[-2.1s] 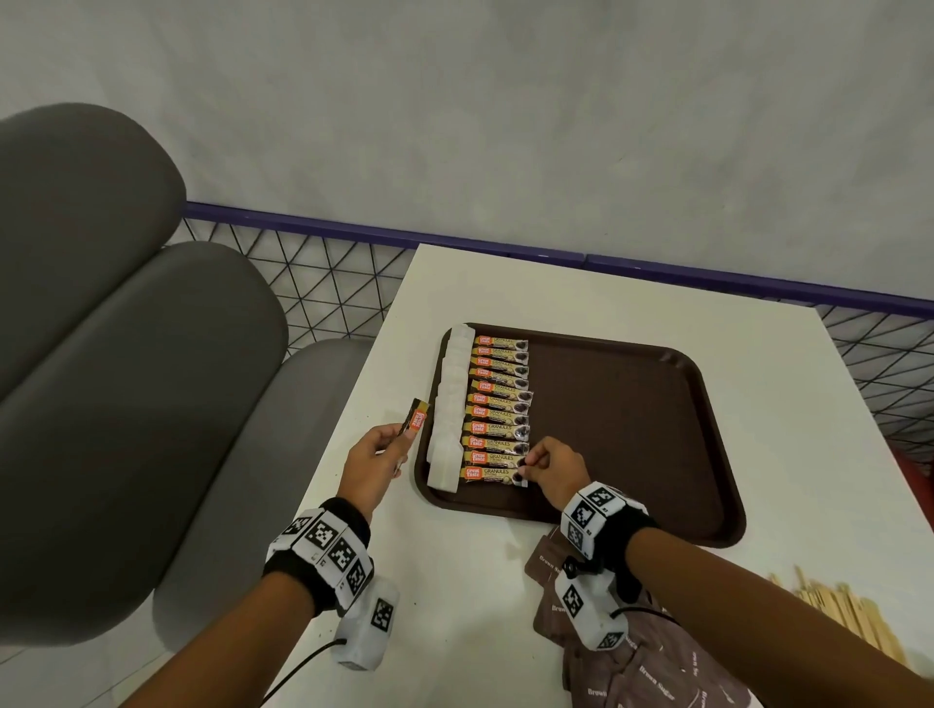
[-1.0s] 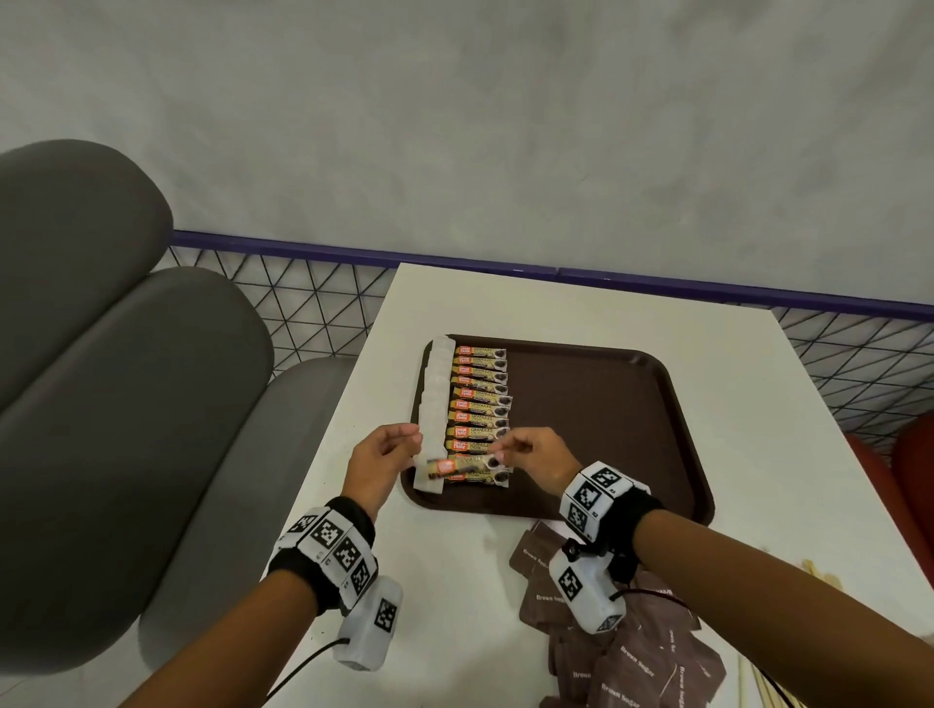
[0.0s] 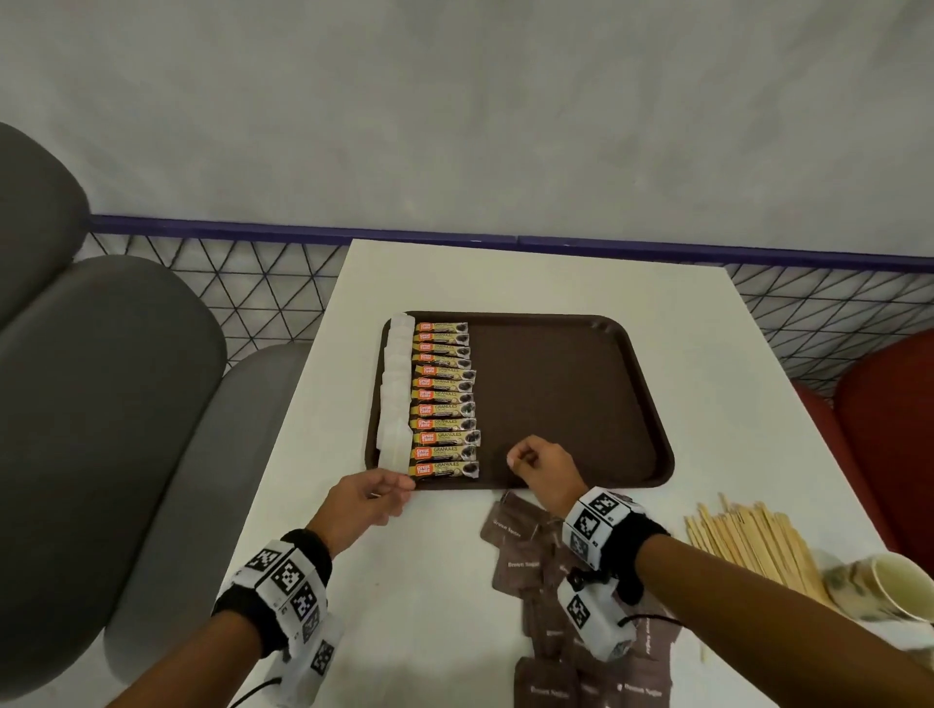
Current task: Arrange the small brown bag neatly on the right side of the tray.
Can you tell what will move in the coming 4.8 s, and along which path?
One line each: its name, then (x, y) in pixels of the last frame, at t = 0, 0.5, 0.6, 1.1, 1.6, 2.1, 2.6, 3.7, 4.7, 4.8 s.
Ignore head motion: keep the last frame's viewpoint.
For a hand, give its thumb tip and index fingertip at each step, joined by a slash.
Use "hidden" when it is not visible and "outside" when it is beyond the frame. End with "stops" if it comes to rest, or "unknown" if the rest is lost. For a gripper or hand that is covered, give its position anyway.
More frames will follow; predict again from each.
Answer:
bunch of brown sugar packets: hidden (561, 530) (557, 534) (536, 535) (534, 535) (596, 511) (496, 484) (472, 491) (457, 452) (457, 450)
loose pile of brown sugar packets: (562, 613) (562, 613) (589, 637) (557, 631) (546, 631) (539, 598) stops
left hand: (407, 490)/(413, 484) (498, 558)/(510, 503) (506, 570)/(513, 503) (508, 582)/(517, 518) (510, 566)/(512, 516) (524, 492)/(519, 473) (510, 464)/(528, 469) (497, 485)/(501, 471) (482, 455)/(483, 431) (480, 453)/(482, 431)
right hand: (512, 462)/(508, 465) (613, 510)/(632, 502) (595, 510)/(616, 497) (535, 569)/(575, 503) (547, 571)/(555, 517) (596, 507)/(604, 481) (493, 459)/(497, 450) (500, 499)/(507, 474) (503, 439)/(506, 431) (509, 431)/(516, 425)

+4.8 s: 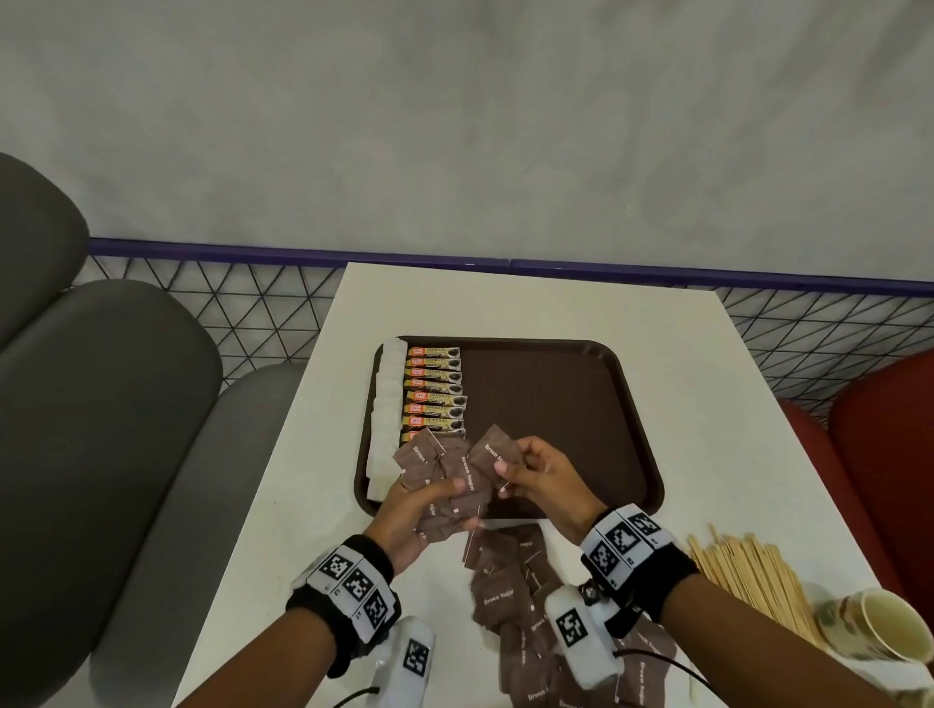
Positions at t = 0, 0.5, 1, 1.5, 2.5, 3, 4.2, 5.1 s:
bunch of brown sugar packets: (442, 482) (392, 456) (349, 440) (344, 434) (376, 444) (422, 432) (381, 419) (385, 409)
brown sugar packet: (495, 454) (526, 406) (487, 348) (480, 350) (478, 349) (478, 349) (478, 349) hidden
brown sugar packet: hidden hidden hidden hidden (400, 429) (447, 422) (480, 361) (475, 350)
left hand: (466, 485)/(468, 463) (415, 454)/(415, 432) (368, 441)/(376, 416) (362, 441)/(372, 417) (393, 443)/(399, 416) (441, 434)/(441, 415) (400, 419)/(404, 403) (405, 414)/(406, 395)
right hand: (495, 463)/(502, 457) (532, 414)/(534, 405) (497, 355)/(499, 344) (490, 352)/(501, 338) (631, 427)/(630, 408) (603, 424)/(610, 403) (496, 358)/(485, 352) (475, 356)/(472, 350)

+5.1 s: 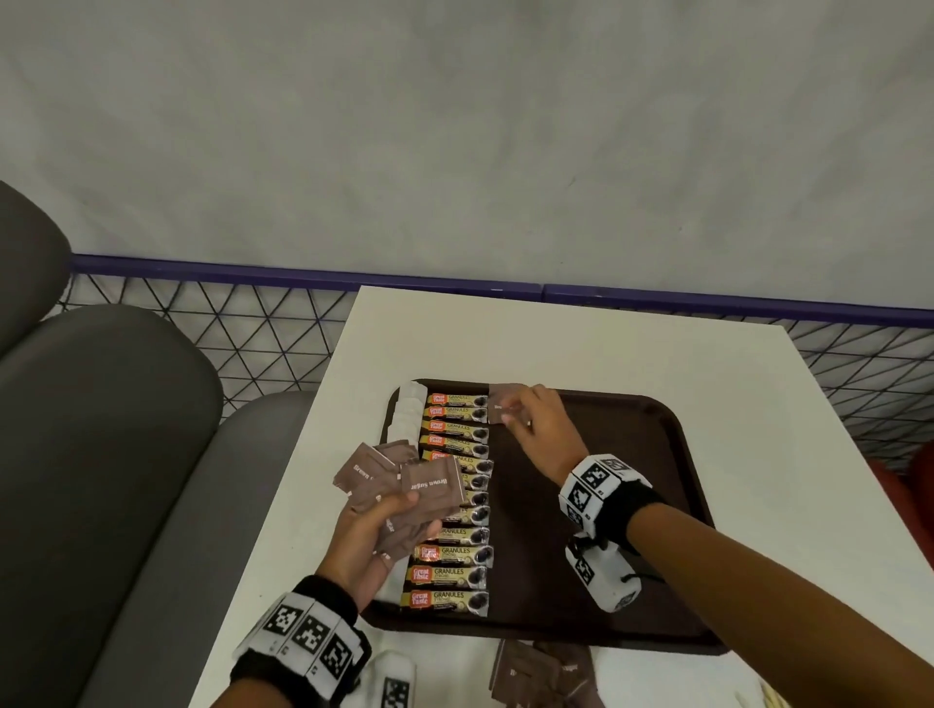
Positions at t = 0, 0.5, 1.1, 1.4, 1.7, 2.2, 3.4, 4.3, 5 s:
bunch of brown sugar packets: (397, 492) (408, 508) (383, 510) (381, 503) (374, 502) (380, 502) (383, 517) (377, 515) (383, 508)
brown sugar packet: (432, 485) (450, 495) (545, 420) (521, 406) (507, 411) (502, 409) (507, 411) hidden hidden
brown sugar packet: hidden hidden (420, 509) (418, 502) (411, 501) (417, 500) (538, 423) (509, 422) (511, 425)
brown sugar packet: hidden hidden hidden hidden hidden hidden (392, 553) (411, 526) (438, 502)
left hand: (421, 499)/(423, 474) (438, 511)/(441, 486) (413, 512)/(409, 487) (409, 507)/(406, 483) (402, 507)/(400, 483) (407, 505)/(405, 478) (409, 517)/(415, 489) (401, 526)/(405, 494) (420, 508)/(411, 477)
right hand: (506, 414)/(502, 406) (456, 497)/(468, 487) (548, 428)/(551, 420) (531, 408)/(528, 405) (525, 408)/(505, 406) (507, 410)/(498, 370) (543, 428)/(539, 420) (522, 424)/(519, 401) (463, 480)/(464, 487)

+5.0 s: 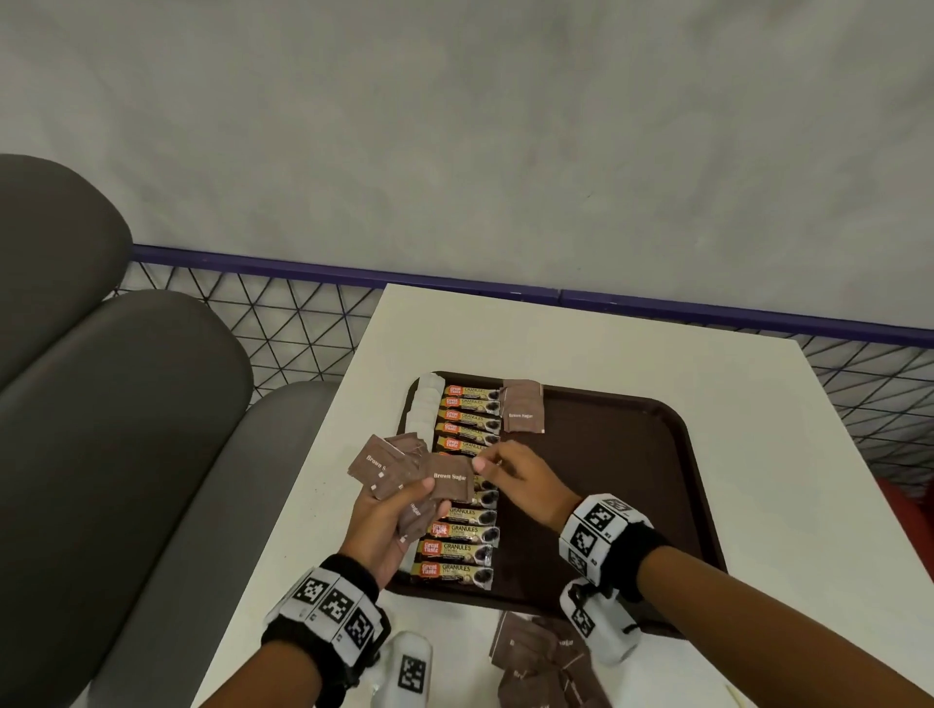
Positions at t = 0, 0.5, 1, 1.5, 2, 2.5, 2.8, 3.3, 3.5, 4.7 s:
bunch of brown sugar packets: (401, 480) (404, 485) (389, 487) (390, 488) (405, 480) (418, 487) (412, 488) (400, 486) (401, 485) (421, 484)
brown sugar packet: (451, 477) (513, 442) (531, 428) (522, 427) (524, 426) (524, 426) hidden hidden hidden hidden
brown sugar packet: hidden hidden hidden hidden (437, 477) (461, 467) (534, 432) (526, 437) stops
brown sugar packet: hidden hidden hidden hidden hidden hidden hidden (426, 482) (428, 480) (463, 478)
left hand: (435, 481)/(427, 455) (427, 490)/(431, 461) (416, 486)/(412, 460) (412, 487)/(414, 458) (429, 476)/(426, 452) (442, 476)/(442, 454) (429, 483)/(435, 461) (420, 481)/(421, 455) (422, 479)/(421, 454) (449, 485)/(442, 451)
right hand: (475, 462)/(475, 469) (526, 445)/(529, 443) (543, 426)/(548, 426) (532, 425)/(542, 426) (486, 438)/(490, 437) (462, 477)/(475, 473) (537, 436)/(540, 431) (548, 445)/(543, 428) (538, 446)/(540, 429) (461, 483)/(469, 480)

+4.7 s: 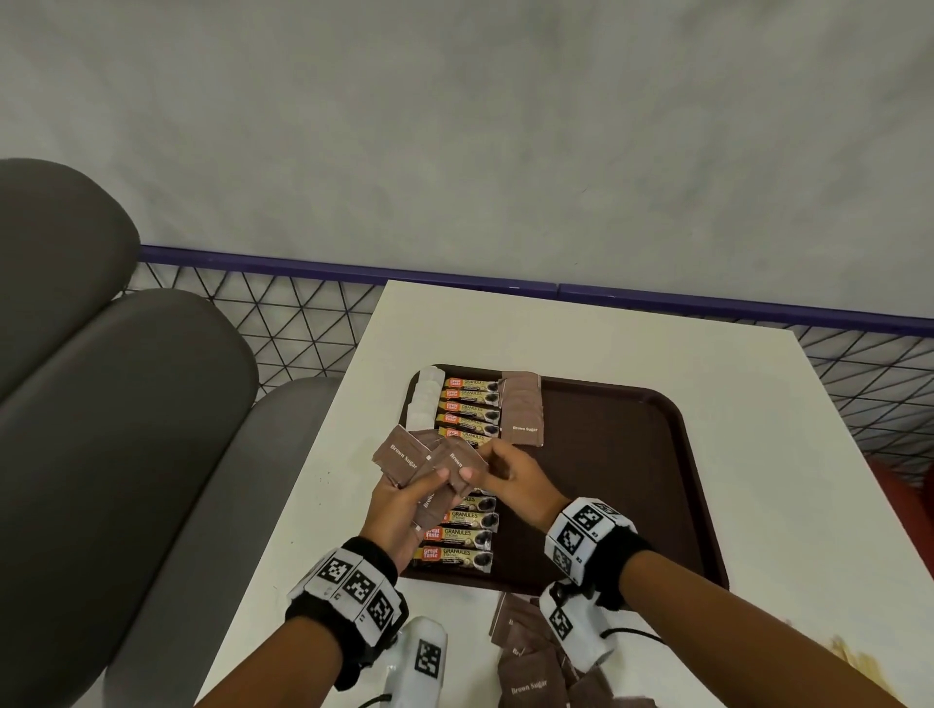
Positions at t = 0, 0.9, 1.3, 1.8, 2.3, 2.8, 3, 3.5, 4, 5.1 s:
bunch of brown sugar packets: (422, 470) (401, 472) (401, 473) (417, 473) (425, 485) (414, 482) (409, 481) (409, 480) (418, 480) (415, 489)
brown sugar packet: (461, 463) (521, 439) (520, 439) (522, 439) (525, 438) hidden hidden hidden hidden hidden
brown sugar packet: hidden (393, 458) (391, 457) (410, 456) (438, 454) (529, 437) (528, 450) (522, 449) hidden hidden
brown sugar packet: hidden hidden hidden hidden hidden (431, 469) (426, 469) (428, 465) (441, 465) (524, 465)
left hand: (448, 471)/(441, 439) (422, 478)/(419, 447) (423, 477)/(422, 450) (443, 479)/(443, 453) (457, 490)/(458, 464) (438, 486)/(436, 458) (433, 484)/(431, 458) (424, 478)/(427, 455) (436, 479)/(434, 453) (434, 490)/(433, 468)
right hand: (460, 469)/(468, 466) (537, 444)/(539, 435) (535, 443)/(541, 434) (477, 429)/(484, 423) (442, 462)/(454, 452) (537, 437)/(532, 428) (539, 448)/(535, 438) (533, 450)/(541, 439) (497, 443)/(501, 442) (530, 462)/(542, 460)

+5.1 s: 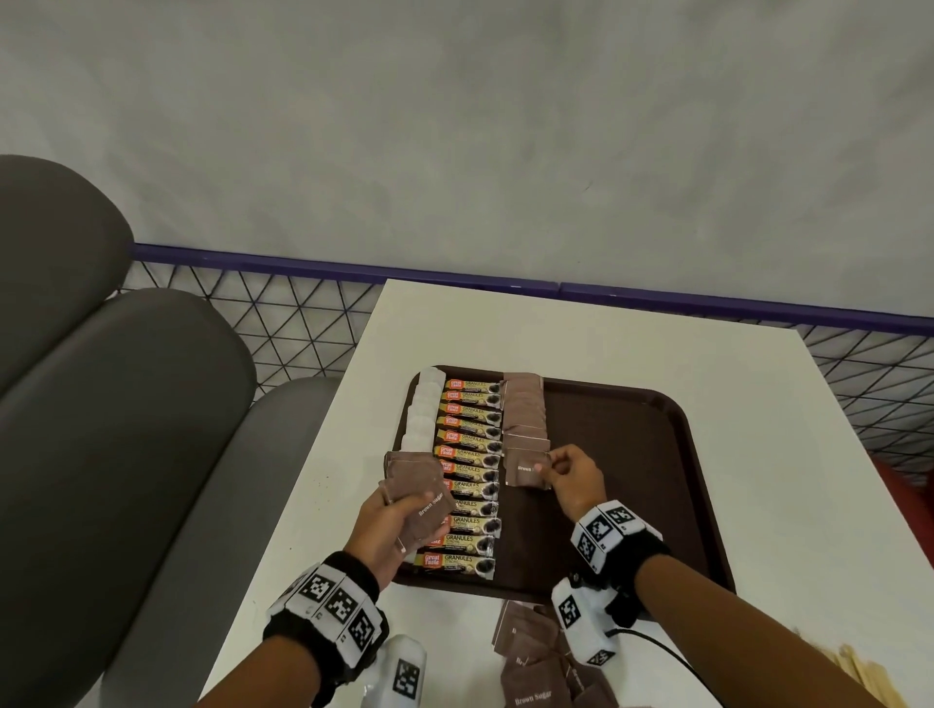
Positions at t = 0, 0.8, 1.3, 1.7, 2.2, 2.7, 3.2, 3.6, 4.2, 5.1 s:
brown sugar packet: hidden (445, 492) (458, 491) (495, 479) (522, 483) (522, 482) (520, 482) (527, 485) hidden hidden
brown sugar packet: hidden hidden hidden hidden (422, 514) (432, 508) (439, 503) (453, 509) (526, 497) (518, 499)
left hand: (435, 496)/(434, 473) (437, 494)/(433, 465) (447, 492)/(446, 465) (435, 494)/(435, 474) (435, 488)/(440, 479) (436, 496)/(436, 472) (436, 491)/(431, 470) (448, 497)/(455, 484) (434, 494)/(437, 479) (444, 498)/(438, 473)
right hand: (533, 466)/(545, 464) (529, 456)/(550, 446) (471, 469)/(471, 469) (508, 477)/(512, 477) (535, 478)/(546, 480) (536, 479)/(549, 485) (518, 475)/(525, 461) (456, 508)/(459, 500) (527, 497)/(542, 501) (505, 475)/(518, 471)

